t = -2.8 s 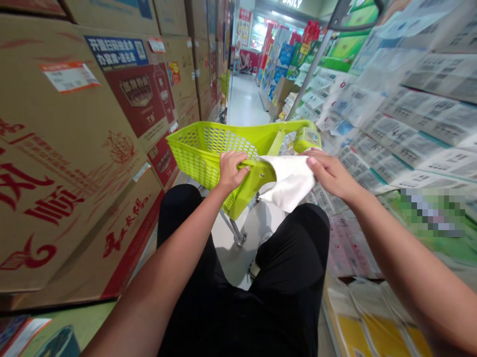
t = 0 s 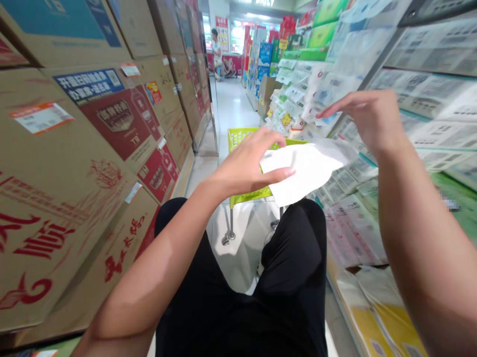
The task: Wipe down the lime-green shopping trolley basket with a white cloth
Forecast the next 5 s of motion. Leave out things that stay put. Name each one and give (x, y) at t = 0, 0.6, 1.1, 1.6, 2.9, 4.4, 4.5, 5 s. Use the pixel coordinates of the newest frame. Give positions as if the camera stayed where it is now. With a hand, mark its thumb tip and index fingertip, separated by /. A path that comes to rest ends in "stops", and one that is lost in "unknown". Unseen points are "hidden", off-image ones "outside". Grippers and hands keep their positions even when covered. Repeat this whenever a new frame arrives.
lime-green shopping trolley: (253, 164) (258, 166) (253, 168) hidden (256, 167) (252, 163) (251, 163) (243, 163)
white cloth: (307, 169) (294, 164) (289, 164) (292, 163) (225, 169) (230, 176) (230, 178) (290, 182)
left hand: (290, 170)/(286, 154) (255, 154)/(249, 161) (235, 152)/(231, 160) unknown
right hand: (350, 95)/(324, 119) (292, 153)/(287, 149) (292, 147)/(294, 153) (313, 151)/(300, 157) (222, 167)/(224, 163) (237, 157)/(235, 168) (232, 157)/(231, 168) (298, 172)/(295, 178)

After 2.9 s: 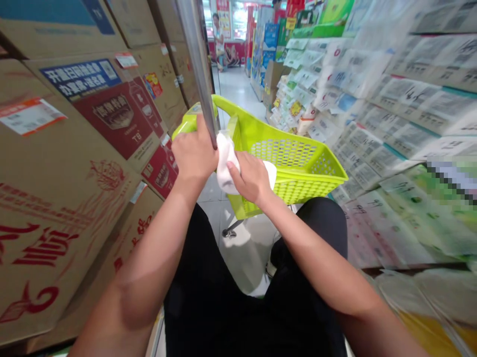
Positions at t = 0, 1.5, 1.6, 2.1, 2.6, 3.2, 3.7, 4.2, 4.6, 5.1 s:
lime-green shopping trolley: (267, 164) (262, 158) (261, 158) (252, 159) (251, 156) (259, 154) (252, 157) (256, 154) stops
white cloth: (233, 167) (238, 174) (238, 176) (303, 178) (256, 170) (256, 166) (305, 177) (263, 166) (297, 172) (283, 169)
left hand: (221, 135)/(202, 117) (221, 141)/(205, 127) (222, 141)/(205, 127) (210, 134)/(198, 122) (209, 130)/(198, 117) (226, 131)/(209, 116) (215, 130)/(200, 113) (218, 130)/(203, 115) (217, 127)/(204, 113) (211, 125)/(195, 107)
right hand: (229, 165)/(231, 160) (246, 153)/(243, 164) (240, 152)/(239, 164) (313, 167)/(309, 174) (268, 156)/(265, 166) (263, 149)/(260, 159) (315, 162)/(315, 170) (269, 154)/(270, 163) (299, 159)/(300, 166) (287, 162)/(291, 166)

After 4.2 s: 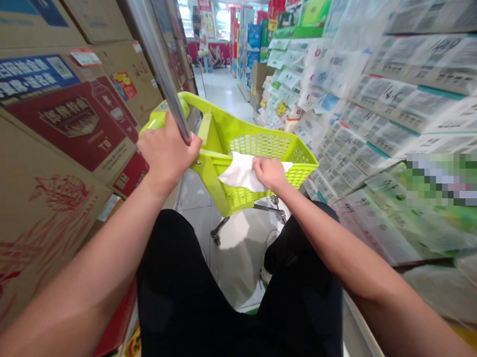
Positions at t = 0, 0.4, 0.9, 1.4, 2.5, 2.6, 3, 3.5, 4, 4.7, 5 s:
lime-green shopping trolley: (238, 161) (239, 160) (240, 156) (234, 141) (228, 142) (227, 142) (226, 143) (231, 148) (244, 155) (245, 160) (240, 162)
white cloth: (248, 173) (284, 176) (269, 174) (255, 175) (238, 194) (237, 194) (232, 197) (240, 213) (250, 221) (244, 231) (240, 230)
left hand: (192, 137)/(175, 121) (190, 133)/(175, 118) (187, 131)/(166, 111) (228, 151)/(215, 131) (216, 171)/(205, 156) (215, 170)/(210, 161) (206, 179)/(209, 169) (219, 191)/(220, 175) (219, 197)/(221, 181) (209, 203)/(212, 185) (198, 202)/(203, 185)
right hand: (253, 160)/(255, 168) (285, 163)/(286, 170) (272, 167)/(278, 171) (264, 179)/(262, 166) (231, 191)/(230, 184) (218, 195)/(225, 192) (223, 196)/(232, 194) (226, 209)/(233, 204) (216, 218)/(225, 216) (211, 229)/(221, 225) (229, 231)/(239, 230)

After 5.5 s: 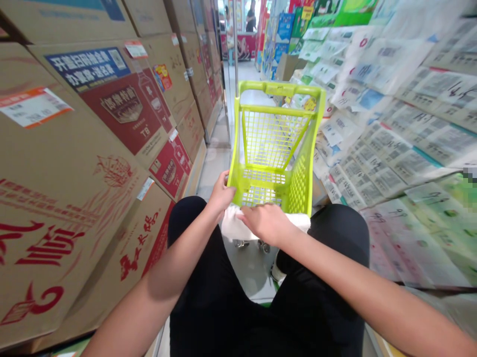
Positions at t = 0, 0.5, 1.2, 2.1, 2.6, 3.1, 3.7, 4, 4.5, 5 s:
lime-green shopping trolley: (273, 157) (267, 152) (275, 153) (284, 161) (295, 158) (289, 161) (294, 162) (301, 159) (298, 163) (290, 162)
white cloth: (259, 225) (240, 209) (263, 184) (330, 172) (283, 189) (320, 181) (335, 178) (282, 191) (336, 177) (326, 176)
left hand: (236, 194)/(236, 174) (215, 171)/(222, 158) (230, 190)/(227, 193) (234, 190)/(231, 188) (247, 196)/(250, 177) (245, 196)/(237, 194) (247, 197)/(236, 195) (251, 195)/(247, 193) (251, 198)/(241, 196) (250, 201)/(240, 200)
right hand: (240, 217)/(249, 215) (250, 209)/(261, 215) (272, 158)/(267, 153) (295, 170)/(302, 171) (259, 183)/(261, 177) (305, 164)/(318, 171) (318, 159)/(334, 165) (264, 178)/(275, 183) (324, 163)/(326, 171) (320, 164)/(323, 170)

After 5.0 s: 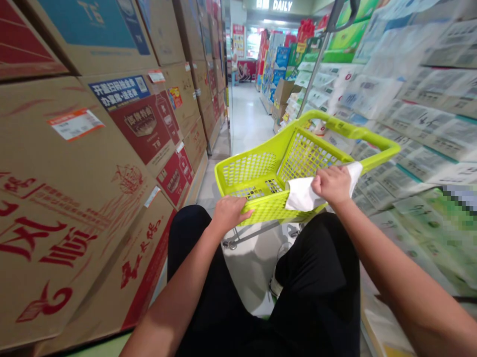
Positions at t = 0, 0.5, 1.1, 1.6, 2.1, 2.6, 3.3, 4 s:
lime-green shopping trolley: (287, 175) (291, 171) (292, 173) (290, 175) (292, 173) (287, 177) (282, 176) (275, 170)
white cloth: (319, 188) (283, 198) (278, 201) (323, 192) (265, 204) (335, 188) (343, 178) (339, 182)
left hand: (250, 210)/(241, 209) (250, 206)/(242, 206) (251, 206)/(245, 204) (246, 206)/(236, 205) (240, 202)/(237, 205) (243, 203)/(235, 200) (240, 201)/(228, 200) (227, 183)/(221, 178)
right hand: (314, 177)/(316, 183) (282, 194)/(285, 192) (275, 198)/(271, 192) (318, 187)/(322, 184) (248, 203)/(257, 198) (324, 181)/(332, 181) (352, 170)/(355, 163) (354, 168)/(353, 159)

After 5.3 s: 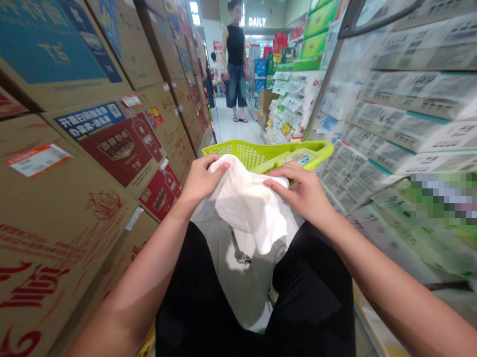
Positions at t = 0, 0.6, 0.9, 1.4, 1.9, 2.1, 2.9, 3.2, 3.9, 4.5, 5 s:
lime-green shopping trolley: (257, 169) (238, 180) (230, 180) (229, 183) (233, 183) (233, 182) (236, 185) (237, 186) (232, 183) (236, 186) (246, 186)
white cloth: (250, 201) (264, 173) (272, 171) (270, 178) (259, 177) (285, 175) (267, 178) (264, 183) (274, 182) (271, 188) (259, 187)
left hand: (229, 166)/(226, 168) (215, 162)/(215, 169) (208, 172)/(197, 181) (208, 177)/(198, 187) (216, 179)/(211, 190) (209, 179)/(209, 189) (210, 184)/(213, 191) (211, 184)/(214, 192) (191, 183)/(195, 190) (200, 180)/(202, 188) (207, 177)/(204, 187)
right hand: (266, 184)/(263, 182) (238, 163)/(239, 157) (247, 154)/(255, 158) (238, 158)/(246, 162) (225, 175)/(232, 174) (259, 154)/(263, 158) (242, 176)/(244, 170) (236, 166)/(247, 174) (247, 163)/(252, 168) (247, 163)/(248, 170) (236, 173)/(234, 172)

